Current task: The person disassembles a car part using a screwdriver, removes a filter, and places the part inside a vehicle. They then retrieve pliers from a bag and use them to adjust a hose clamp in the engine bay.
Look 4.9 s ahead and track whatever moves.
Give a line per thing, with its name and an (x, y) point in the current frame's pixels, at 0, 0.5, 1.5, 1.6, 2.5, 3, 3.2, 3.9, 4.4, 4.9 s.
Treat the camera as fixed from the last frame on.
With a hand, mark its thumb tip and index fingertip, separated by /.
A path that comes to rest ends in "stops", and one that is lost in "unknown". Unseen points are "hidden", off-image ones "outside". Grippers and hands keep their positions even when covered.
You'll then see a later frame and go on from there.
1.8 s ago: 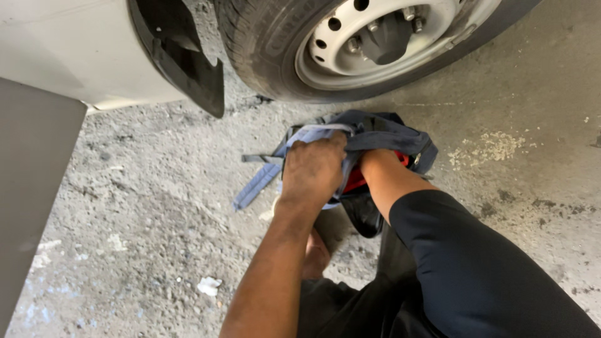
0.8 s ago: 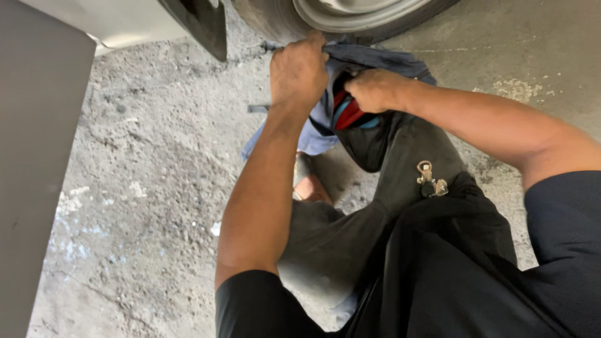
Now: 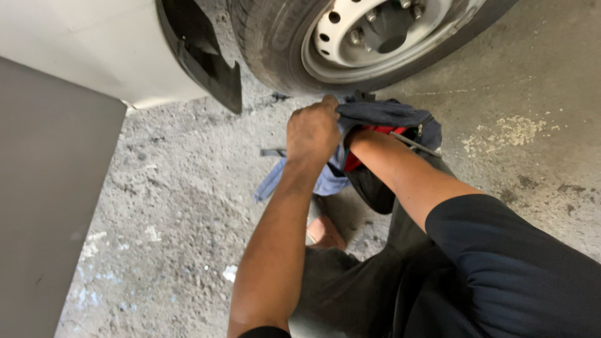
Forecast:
blue backpack with red lining: (357, 141) (367, 137) (358, 141) (359, 144) (363, 148) (364, 146) (363, 147) (366, 143) (357, 145) (350, 130)
blue-handled needle-nose pliers: hidden hidden (364, 149) (383, 162) (413, 258) (414, 216) (378, 232) (350, 175) (350, 176) (339, 145)
left hand: (336, 114)/(333, 110) (336, 121)/(333, 116) (334, 112)/(331, 107) (332, 114)/(329, 107) (331, 114)/(326, 106) (334, 112)/(330, 102) (332, 113)/(328, 103) (330, 115)/(326, 104) (327, 101)/(323, 92) (317, 76)/(313, 73)
right hand: (328, 146)/(329, 142) (332, 150)/(334, 147) (370, 163)/(375, 156) (402, 167)/(413, 170) (433, 257)/(428, 239) (467, 243)/(402, 190) (411, 246)/(350, 223) (322, 154)/(322, 162) (359, 204)/(362, 175) (356, 154)/(351, 144)

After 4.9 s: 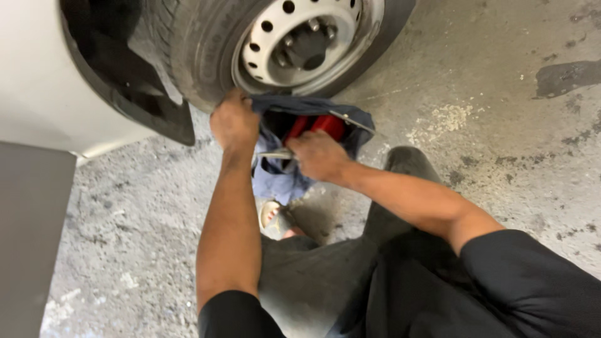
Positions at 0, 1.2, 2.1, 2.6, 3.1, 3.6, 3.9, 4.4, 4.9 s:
blue backpack with red lining: (296, 139) (290, 145) (289, 151) (289, 151) (289, 151) hidden hidden hidden hidden
blue-handled needle-nose pliers: (284, 154) (352, 172) outside hidden hidden outside outside outside outside
left hand: (248, 96)/(245, 94) (272, 141)/(262, 139) outside unknown
right hand: (300, 159)/(294, 151) (339, 170)/(339, 161) outside unknown

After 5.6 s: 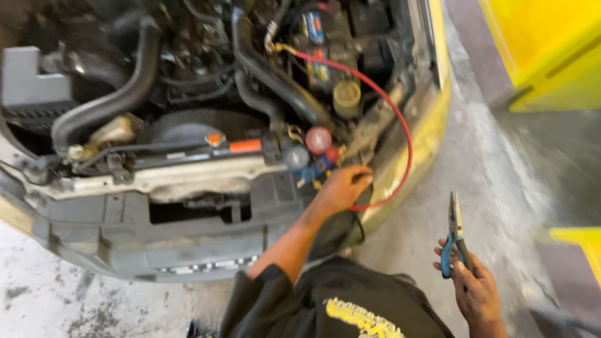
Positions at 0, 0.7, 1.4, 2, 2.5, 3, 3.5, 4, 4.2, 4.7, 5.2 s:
blue-handled needle-nose pliers: (455, 236) (447, 74) (388, 27) (389, 23) outside outside outside outside outside outside outside
black AC hose with metal pipe end: (284, 9) (284, 9) (284, 9) (284, 9) (284, 9) outside outside outside outside outside outside
left hand: (371, 178)/(369, 170) (348, 139)/(341, 139) (369, 180)/(359, 180) (322, 194)/(315, 192) (323, 65)/(319, 63) outside outside outside outside outside outside
right hand: (460, 264)/(451, 245) (470, 81)/(444, 85) (401, 49)/(391, 39) (398, 38)/(396, 35) outside outside outside outside outside outside outside

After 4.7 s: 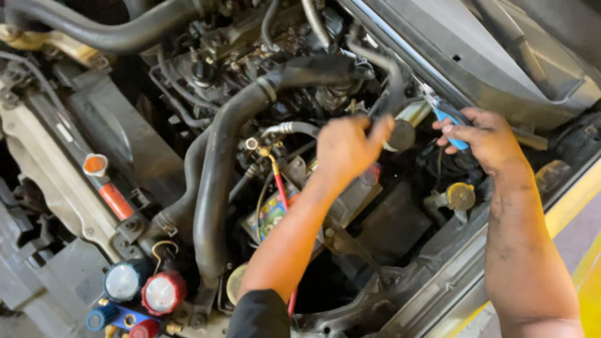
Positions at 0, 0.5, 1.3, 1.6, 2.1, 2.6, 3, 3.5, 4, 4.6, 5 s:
blue-handled needle-nose pliers: (440, 109) (405, 122) (406, 123) (479, 209) outside (511, 334) (543, 210) (570, 213) outside outside (595, 258)
black AC hose with metal pipe end: (387, 108) (377, 175) (379, 147) (367, 138) (389, 138) (392, 125) (342, 76) (355, 188) (347, 202) stops
left hand: (392, 121)/(366, 135) (369, 184)/(351, 185) (377, 172)/(364, 166) (366, 165)/(354, 162) (400, 168)/(392, 152) (418, 161)/(413, 143) (369, 99)/(366, 98) (418, 239)/(386, 199) (403, 240)/(380, 227) (396, 243)/(374, 231) (394, 241)/(374, 233)
right hand: (448, 129)/(443, 124) (414, 131)/(404, 124) (404, 147)/(392, 136) (483, 242)/(464, 214) outside outside (564, 255)/(531, 230) (551, 256)/(544, 225) outside outside outside

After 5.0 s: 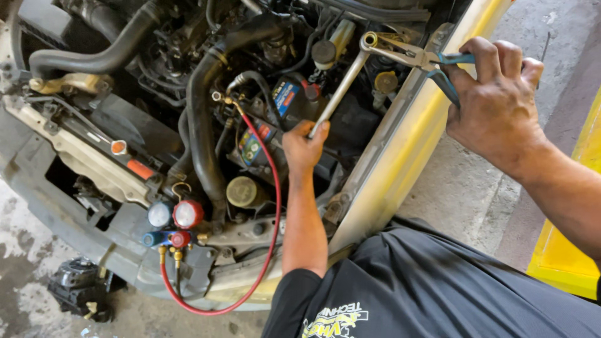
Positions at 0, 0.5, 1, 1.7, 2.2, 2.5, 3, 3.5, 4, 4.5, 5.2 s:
blue-handled needle-nose pliers: (432, 62) (418, 40) (404, 42) (406, 40) (431, 42) (427, 47) (443, 96) (427, 63) (468, 16) (536, 130) (493, 95)
black AC hose with metal pipe end: (313, 132) (312, 132) (308, 133) (310, 131) (310, 132) (311, 133) (324, 133) (320, 130) (343, 132) (328, 129) (316, 119)
left hand: (327, 123)/(318, 127) (325, 121)/(316, 129) (320, 118)/(313, 127) (321, 116)/(313, 126) (321, 118)/(313, 127) (325, 120)/(310, 131) (341, 124)/(320, 134) (335, 119)/(323, 131) (360, 129)/(337, 136) (346, 121)/(325, 130) (333, 107)/(309, 122)
right hand: (461, 104)/(450, 71) (459, 69)/(444, 51) (444, 78)/(436, 60) (442, 82)/(444, 58) (455, 68)/(448, 51) (460, 74)/(455, 70) (463, 140)/(457, 136) (451, 89)/(444, 79) (426, 67)/(426, 62) (518, 156)/(518, 150) (523, 141)/(486, 120)

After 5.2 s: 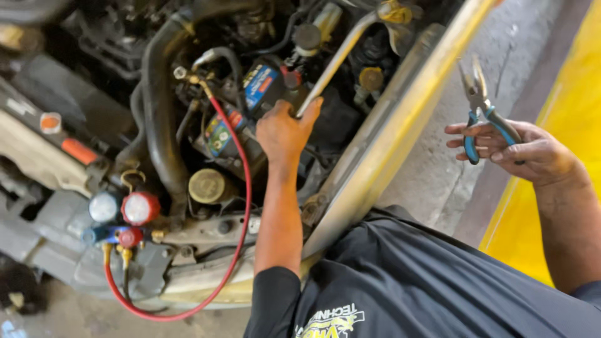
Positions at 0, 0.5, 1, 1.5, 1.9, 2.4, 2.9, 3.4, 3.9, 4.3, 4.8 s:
blue-handled needle-nose pliers: (481, 108) (403, 40) (323, 9) (314, 4) (301, 1) outside hidden hidden hidden hidden hidden
black AC hose with metal pipe end: (300, 114) (279, 100) (150, 89) outside outside outside outside outside outside outside outside
left hand: (320, 102)/(292, 116) (306, 88)/(276, 89) (79, 89)/(129, 70) (96, 0)/(112, 3) (126, 4)/(127, 5) (130, 5)/(136, 11) (133, 2)/(138, 9) (135, 3)/(139, 10) (135, 1)/(141, 11) (135, 1)/(140, 9) outside/(135, 2)
right hand: (503, 158)/(471, 133) (419, 61)/(406, 59) (338, 23)/(331, 27) outside/(308, 4) outside outside outside stops

